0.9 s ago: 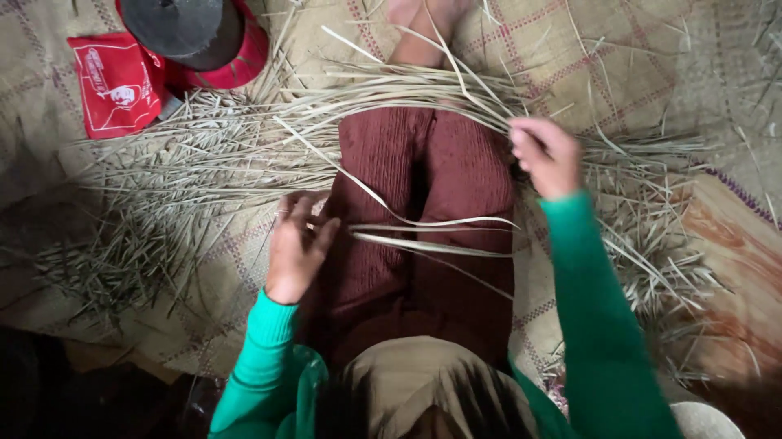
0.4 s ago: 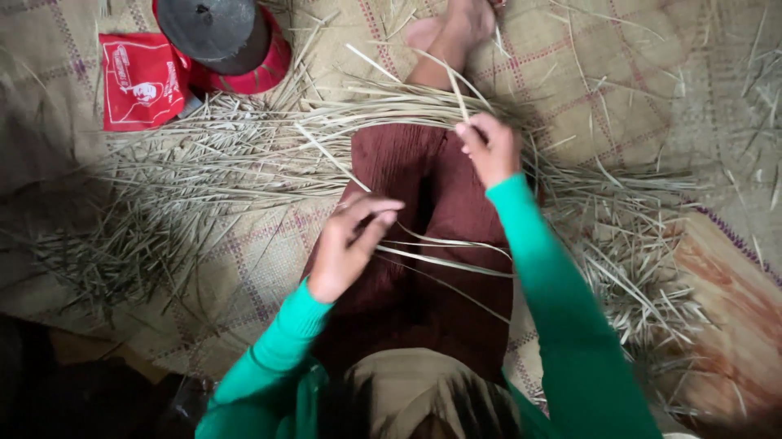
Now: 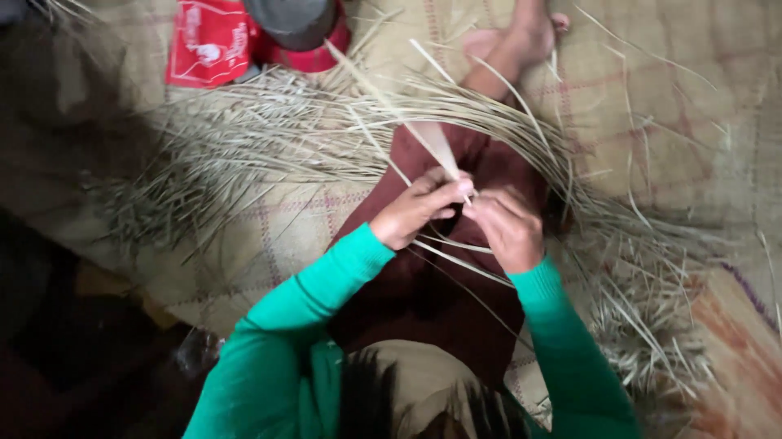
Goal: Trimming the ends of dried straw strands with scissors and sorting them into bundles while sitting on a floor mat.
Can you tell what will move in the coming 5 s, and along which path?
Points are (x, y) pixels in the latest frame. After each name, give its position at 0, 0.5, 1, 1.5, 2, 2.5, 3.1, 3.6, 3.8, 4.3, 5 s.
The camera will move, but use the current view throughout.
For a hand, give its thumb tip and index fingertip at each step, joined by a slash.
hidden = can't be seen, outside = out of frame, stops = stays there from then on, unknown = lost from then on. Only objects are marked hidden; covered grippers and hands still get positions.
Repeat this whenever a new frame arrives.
short pale straw strands: (409, 124) (435, 178) (442, 190) (444, 195) (618, 183) (640, 181) (568, 147) (506, 131) (495, 143) (458, 164) (460, 190)
long bent straw strand: (428, 227) (428, 227) (428, 227) (428, 227) (428, 227) (442, 229) (505, 135) (539, 205) (538, 172) (488, 189) (458, 182)
left hand: (464, 184)/(469, 179) (425, 159)/(450, 160) (426, 162)/(454, 160) (404, 145)/(427, 159) (450, 216)/(459, 206) (433, 201)/(439, 206) (454, 156)/(463, 140) (473, 227)/(474, 229) (461, 216)/(463, 213) (464, 205)/(473, 198) (450, 131)/(465, 153)
right hand: (466, 209)/(465, 206) (479, 235)/(471, 230) (488, 251)/(486, 254) (491, 218)/(489, 212) (597, 213)/(595, 204) (608, 215)/(605, 206) (518, 213)/(516, 211) (479, 213)/(481, 220) (469, 210)/(475, 219) (450, 221)/(456, 226) (472, 223)/(483, 188)

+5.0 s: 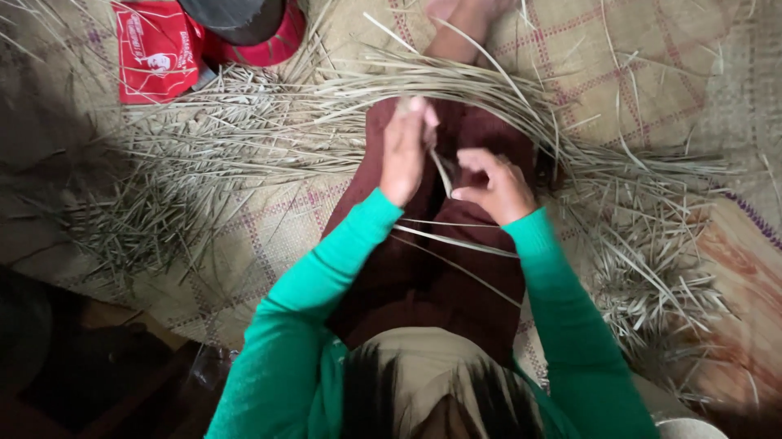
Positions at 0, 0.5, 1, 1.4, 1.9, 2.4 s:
short pale straw strands: (437, 163) (466, 131) (441, 129) (418, 133) (425, 146) (425, 146)
long bent straw strand: (434, 156) (461, 134) (437, 125) (412, 131) (433, 139) (433, 139)
bundle of long straw strands: (446, 83) (446, 83) (446, 83) (446, 83) (420, 79) (385, 69)
left hand: (414, 103)/(434, 124) (469, 138)/(476, 143) (422, 87)/(443, 89) (366, 111)/(358, 95) (330, 79)/(332, 74) (285, 89)/(286, 79)
right hand: (457, 196)/(463, 158) (488, 169)/(496, 143) (449, 157)/(443, 155) (457, 160)/(461, 124) (485, 115)/(483, 86) (474, 87)/(470, 75)

